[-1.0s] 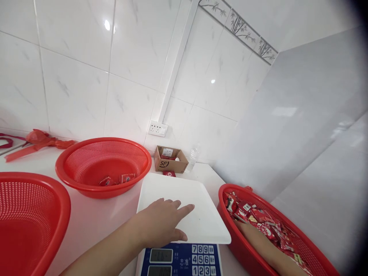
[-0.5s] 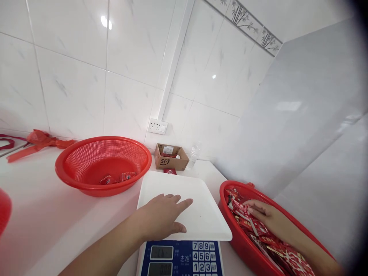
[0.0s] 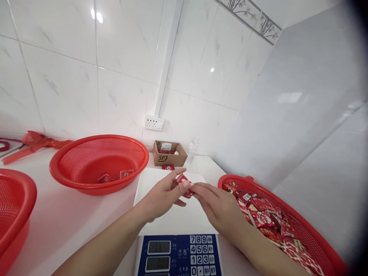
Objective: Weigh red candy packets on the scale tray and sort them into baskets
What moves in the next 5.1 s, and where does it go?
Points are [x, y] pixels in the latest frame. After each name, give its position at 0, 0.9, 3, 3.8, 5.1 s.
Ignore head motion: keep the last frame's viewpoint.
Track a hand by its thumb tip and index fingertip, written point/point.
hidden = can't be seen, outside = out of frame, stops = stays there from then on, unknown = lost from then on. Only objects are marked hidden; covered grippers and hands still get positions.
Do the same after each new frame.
red polka-dot candy packet: [185, 185] [182, 190] [187, 195] stops
left hand: [189, 181]/[186, 169] [184, 178]/[181, 181] [174, 200]/[179, 192] [184, 216]/[188, 195] [187, 233]/[191, 227]
right hand: [199, 193]/[188, 187] [178, 192]/[179, 198] unknown

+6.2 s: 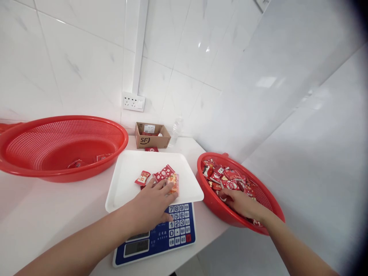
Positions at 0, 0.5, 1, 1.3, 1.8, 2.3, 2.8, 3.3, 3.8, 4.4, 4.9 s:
long maroon candy packet: [147, 189] [147, 189] [147, 189] [152, 189] [155, 191] [154, 190] [154, 190] [152, 191] [154, 197] [159, 191] [159, 191]
red candy packet with gold lettering: hidden [192, 175] [162, 175] [161, 182] [161, 177] [161, 177] [161, 177] [159, 177] [153, 181] [160, 182] [160, 182]
red and black candy packet: hidden hidden hidden hidden hidden hidden [209, 171] hidden hidden [172, 183] hidden
left hand: [173, 220]/[179, 196] [170, 220]/[179, 196] [148, 184]/[149, 183] [151, 186]/[154, 185] [155, 188]/[161, 174] [147, 182]/[151, 173] [148, 185]/[152, 173] [144, 181]/[150, 180] [144, 183]/[149, 179] [171, 193]/[173, 174] [187, 186]/[178, 168]
right hand: [228, 203]/[217, 202] [190, 166]/[186, 162] [171, 176]/[165, 166] [170, 187]/[163, 173] [212, 181]/[208, 174] [220, 185]/[217, 197] [210, 164]/[206, 162] [154, 188]/[157, 166] [148, 196]/[148, 171] [237, 158]/[229, 141] [247, 153]/[238, 141]

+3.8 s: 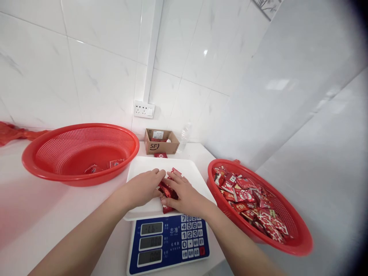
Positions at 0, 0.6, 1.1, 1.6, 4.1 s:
long maroon candy packet: [167, 205] [170, 196] stops
red candy packet with gold lettering: [165, 189] [173, 186] stops
left hand: [157, 191]/[161, 186] [184, 201]/[185, 181] [200, 195]/[189, 175] [202, 142]/[196, 136] [236, 175]/[244, 177]
right hand: [161, 204]/[160, 178] [258, 170]/[249, 152] [269, 165]/[257, 151] [218, 167]/[215, 171] [175, 216]/[169, 194]

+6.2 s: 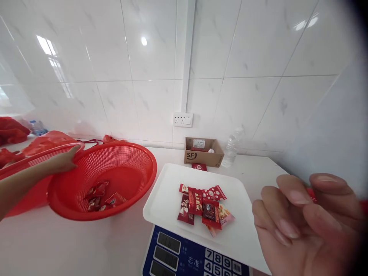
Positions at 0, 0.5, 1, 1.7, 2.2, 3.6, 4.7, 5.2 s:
long maroon candy packet: [186, 210] [186, 210] [186, 210] [186, 210] [194, 199] [152, 144] hidden hidden
red candy packet with gold lettering: [196, 201] [196, 201] [196, 201] [196, 201] [206, 199] [207, 214] hidden hidden
red plastic basket: hidden [63, 219] [84, 183] stops
red plastic basket: hidden [105, 153] [122, 153] [148, 153] stops
right hand: [295, 198]/[315, 182] [274, 194]/[287, 179] [271, 191]/[284, 177] [252, 191]/[256, 183] [239, 188]/[234, 177] [253, 189]/[242, 179] [258, 186]/[251, 177] [258, 186]/[251, 177]

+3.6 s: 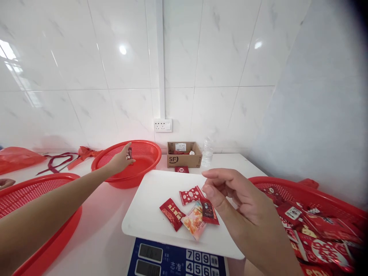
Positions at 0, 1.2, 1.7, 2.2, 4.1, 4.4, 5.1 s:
pink and orange candy packet: [195, 221] [195, 221] [195, 221] [195, 221] hidden hidden [190, 177]
red candy packet with gold lettering: [173, 214] hidden hidden [182, 214] [115, 172] stops
red and black candy packet: [209, 211] [209, 211] [209, 211] [209, 211] hidden hidden [170, 215]
right hand: [208, 185]/[201, 177] [213, 181]/[207, 175] [213, 182]/[208, 175] [214, 183]/[208, 176] [203, 187]/[198, 180] [204, 177]/[200, 174] [190, 183]/[191, 200]

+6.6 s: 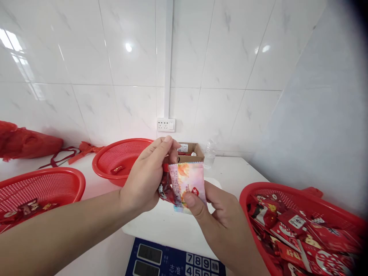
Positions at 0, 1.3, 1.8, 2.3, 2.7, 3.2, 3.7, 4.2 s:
pink and orange candy packet: [188, 186] [216, 186] [212, 184] [198, 191] [192, 194] [191, 194] [193, 203] [197, 202]
red and black candy packet: [167, 186] [187, 181] [178, 177] [176, 180] [176, 168] [176, 169] [179, 175] [176, 196]
left hand: [172, 136]/[177, 152] [193, 185]/[199, 184] [180, 174]/[184, 178] [177, 169]/[193, 177] [187, 185]/[194, 188] [185, 186]/[193, 182] [189, 194]/[193, 205] [199, 208]/[201, 208]
right hand: [186, 191]/[187, 208] [198, 192]/[186, 189] [202, 189]/[191, 201] [189, 198]/[178, 202] [184, 202]/[187, 215] [192, 194]/[190, 206] [189, 200]/[199, 216] [196, 193]/[205, 215]

